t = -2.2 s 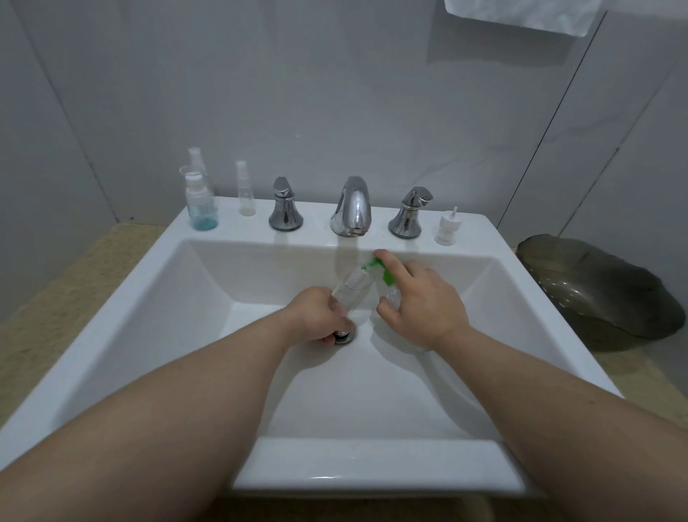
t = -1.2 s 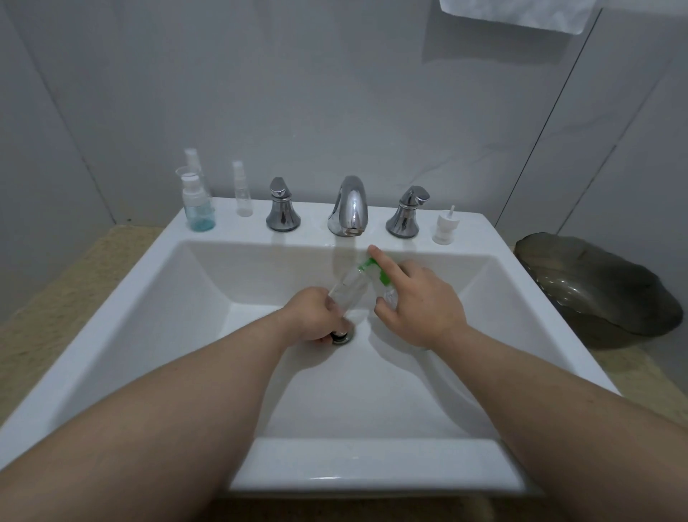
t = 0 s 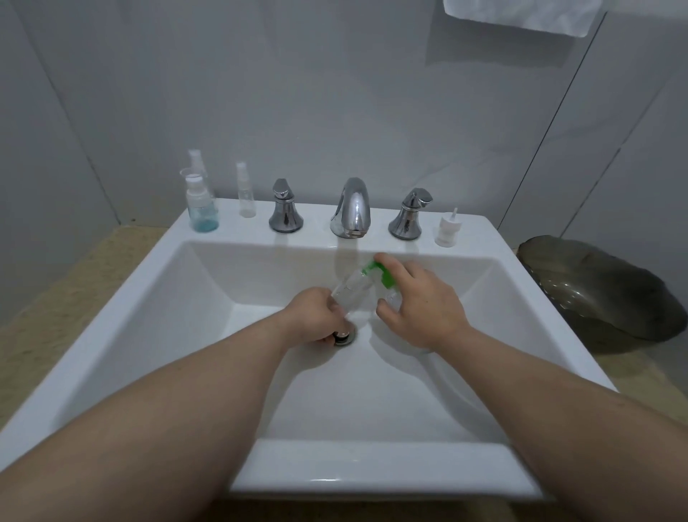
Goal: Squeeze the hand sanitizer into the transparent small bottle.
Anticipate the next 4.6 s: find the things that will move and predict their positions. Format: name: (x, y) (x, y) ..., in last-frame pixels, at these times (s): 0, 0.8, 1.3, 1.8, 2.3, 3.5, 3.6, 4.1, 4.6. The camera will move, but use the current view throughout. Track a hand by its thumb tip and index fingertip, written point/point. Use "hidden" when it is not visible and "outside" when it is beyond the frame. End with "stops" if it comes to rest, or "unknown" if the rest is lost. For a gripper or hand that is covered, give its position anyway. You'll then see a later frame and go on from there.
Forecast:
hand sanitizer bottle with green pump: (394, 300) (392, 321) (413, 329) (411, 327) (408, 326) stops
right hand: (381, 300)/(378, 254) (389, 239)/(364, 274) (399, 243)/(382, 290) (388, 254)/(378, 284) (383, 243)/(377, 295) (375, 244)/(373, 283) (374, 247)/(374, 288) (379, 254)/(382, 288) (371, 245)/(382, 292)

